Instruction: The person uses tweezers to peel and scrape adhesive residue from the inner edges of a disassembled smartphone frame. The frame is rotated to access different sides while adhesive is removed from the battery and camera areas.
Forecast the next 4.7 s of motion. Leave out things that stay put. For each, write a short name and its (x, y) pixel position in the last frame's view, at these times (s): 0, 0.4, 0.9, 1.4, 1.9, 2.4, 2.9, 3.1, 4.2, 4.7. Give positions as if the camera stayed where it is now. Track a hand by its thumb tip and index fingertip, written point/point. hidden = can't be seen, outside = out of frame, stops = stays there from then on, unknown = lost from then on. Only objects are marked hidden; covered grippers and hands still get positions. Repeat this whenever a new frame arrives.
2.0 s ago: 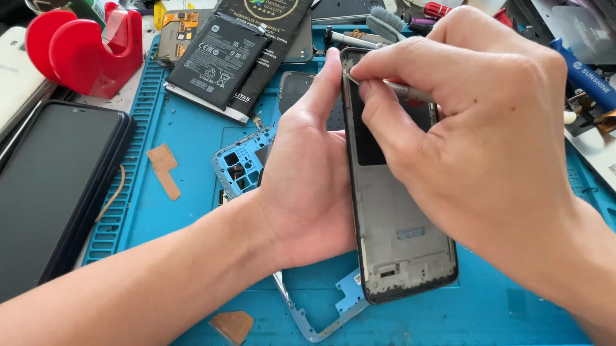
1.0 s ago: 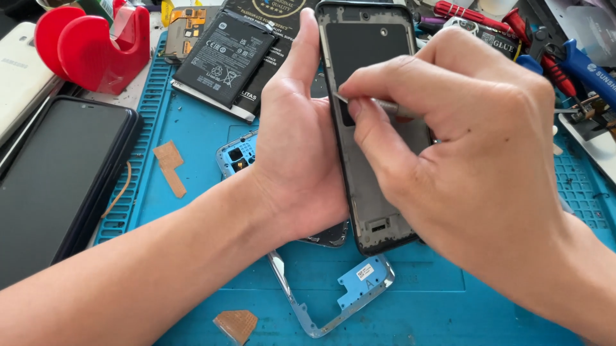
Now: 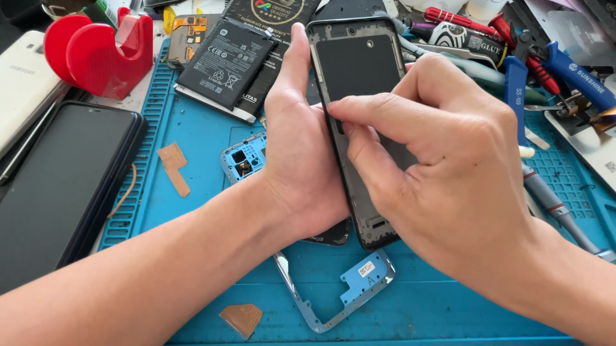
black and grey smartphone frame: (371, 133) (360, 124) (364, 135) (367, 145) (384, 169) (378, 166) (381, 173) (372, 165) (346, 121) (334, 100)
silver craft knife: (398, 125) (396, 129) (394, 133) (425, 83) (405, 100) (395, 128) hidden hidden hidden (412, 81)
left hand: (300, 25)/(395, 64) (284, 17)/(406, 58) (284, 22)/(401, 61) (312, 26)/(414, 74) (329, 50)/(404, 111) (325, 50)/(396, 93) (325, 52)/(411, 97) (316, 48)/(382, 89) (251, 22)/(367, 44) (240, 0)/(365, 27)
right hand: (358, 113)/(332, 104) (352, 116)/(328, 109) (360, 120)/(335, 125) (408, 63)/(397, 50) (368, 87)/(347, 82) (359, 103)/(338, 100) (366, 97)/(339, 94) (359, 115)/(326, 112) (334, 127)/(315, 115) (370, 96)/(352, 69)

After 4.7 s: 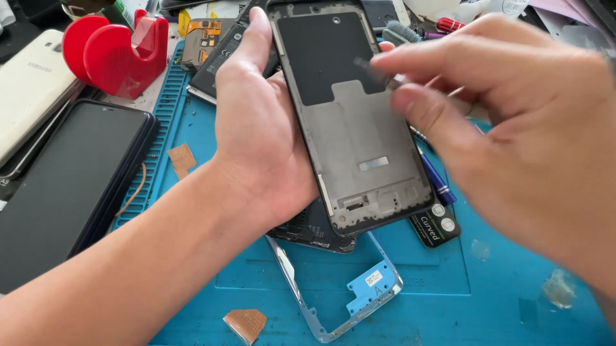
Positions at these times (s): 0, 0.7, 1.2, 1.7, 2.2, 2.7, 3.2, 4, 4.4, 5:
black and grey smartphone frame: (346, 111) (355, 118) (350, 113) (350, 115) (378, 160) (371, 153) (368, 152) (371, 147) (380, 158) (386, 151)
silver craft knife: (428, 94) (400, 148) (389, 161) (390, 166) (400, 233) (387, 241) (379, 219) hidden hidden hidden
left hand: (256, 8)/(380, 38) (292, 37)/(378, 48) (278, 36)/(375, 50) (279, 38)/(373, 50) (304, 66)/(415, 84) (293, 59)/(400, 75) (287, 62)/(388, 76) (287, 52)/(390, 68) (306, 64)/(406, 87) (306, 54)/(410, 78)
right hand: (384, 108)/(367, 81) (387, 133)/(359, 123) (370, 149)/(340, 148) (369, 156)/(340, 155) (389, 222)/(368, 200) (375, 219)/(362, 197) (364, 193)/(347, 172) (351, 203)/(330, 148) (351, 176)/(325, 126) (356, 190)/(336, 139)

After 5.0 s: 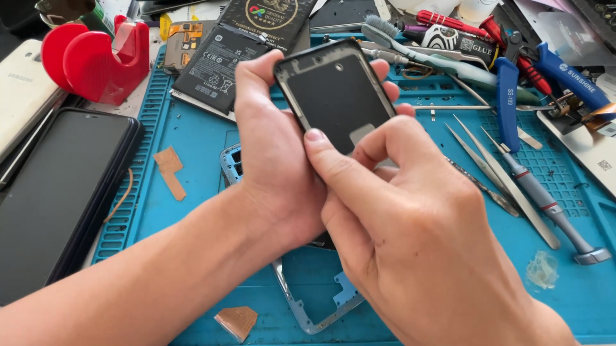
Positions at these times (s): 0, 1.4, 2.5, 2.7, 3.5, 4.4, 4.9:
black and grey smartphone frame: (361, 142) (364, 142) (383, 164) (368, 159) (488, 67) (359, 116) (347, 146)
silver craft knife: hidden (369, 201) (377, 192) (415, 152) (553, 191) (472, 174) (462, 172)
left hand: (276, 50)/(379, 69) (278, 54)/(390, 70) (309, 70)/(410, 92) (295, 45)/(402, 69) (362, 224)/(379, 131) (321, 134)/(352, 93) (348, 59)/(350, 68)
right hand: (329, 181)/(307, 132) (333, 155)/(310, 136) (356, 143)/(336, 107) (419, 102)/(406, 53) (524, 99)/(482, 80) (410, 192)/(419, 104) (410, 166)/(389, 119)

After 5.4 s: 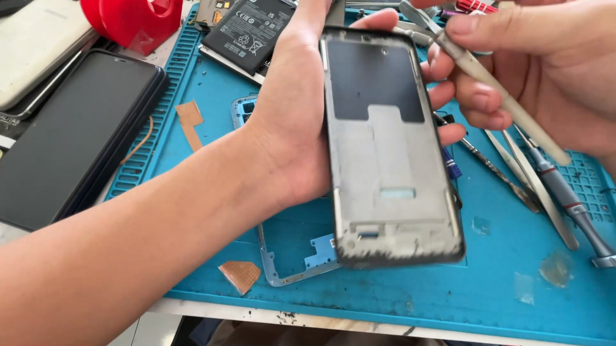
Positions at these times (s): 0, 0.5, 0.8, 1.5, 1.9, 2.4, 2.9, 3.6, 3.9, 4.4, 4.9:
black and grey smartphone frame: (387, 144) (387, 158) (390, 146) (396, 126) (400, 122) (402, 90) (395, 100) (407, 120) (406, 119) (410, 119) (404, 118)
silver craft knife: (486, 82) (474, 83) (463, 98) (474, 81) (483, 94) (501, 102) (478, 69) (448, 71) (444, 72) (440, 70) (437, 71)
left hand: outside/(396, 23) (333, 12)/(384, 22) (332, 6)/(399, 28) outside outside outside/(458, 11) outside/(455, 13) outside/(476, 52) outside/(460, 51) outside/(463, 48) outside/(444, 51)
right hand: (451, 19)/(431, 75) (453, 63)/(426, 30) (436, 68)/(419, 51) (419, 77)/(410, 56) (425, 88)/(422, 53) (440, 65)/(440, 20) (439, 47)/(409, 25) (399, 46)/(375, 40) (397, 51)/(372, 42) (401, 48)/(372, 44) (400, 54)/(378, 57)

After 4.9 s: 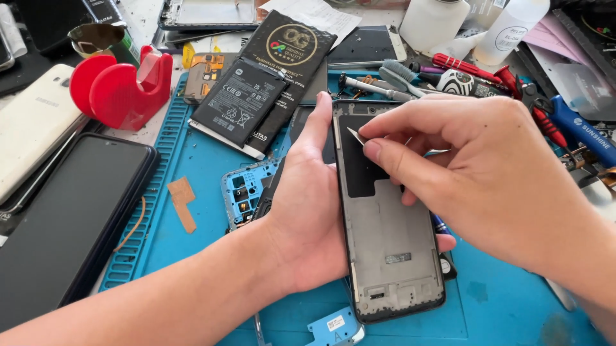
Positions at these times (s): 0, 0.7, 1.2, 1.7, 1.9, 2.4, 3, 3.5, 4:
black and grey smartphone frame: (387, 208) (388, 206) (382, 209) (383, 209) (383, 211) (381, 218) stops
silver craft knife: (414, 163) (418, 161) (400, 166) (399, 173) (394, 181) (401, 193) (407, 202) (405, 184) (404, 183)
left hand: (321, 89)/(419, 152) (324, 90)/(448, 133) (325, 93)/(427, 148) (330, 90)/(421, 150) (324, 89)/(412, 162) (327, 99)/(406, 167) (328, 104)/(367, 160) (334, 101)/(396, 154) (333, 102)/(396, 156)
right hand: (377, 149)/(356, 147) (386, 158)/(360, 145) (364, 160)/(338, 145) (361, 154)/(331, 136) (351, 152)/(329, 145) (355, 177)/(332, 160) (365, 179)/(333, 165) (362, 162)/(348, 159) (362, 161)/(342, 150)

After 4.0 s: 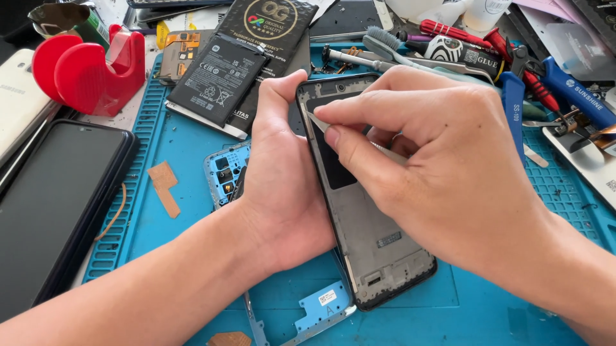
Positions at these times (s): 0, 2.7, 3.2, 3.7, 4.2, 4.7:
black and grey smartphone frame: (365, 189) (370, 188) (349, 151) (306, 99) (272, 76) (304, 46)
silver craft knife: (381, 150) (393, 166) (390, 172) (378, 192) (407, 133) (432, 146)
left hand: (306, 70)/(372, 121) (312, 49)/(369, 113) (266, 22)/(384, 72) (181, 2)/(318, 24) outside/(283, 3) (211, 14)/(365, 32)
right hand: (337, 129)/(316, 119) (340, 166)/(324, 166) (335, 165)/(319, 165) (318, 172)/(303, 170) (348, 121)/(344, 98) (365, 110)/(370, 75)

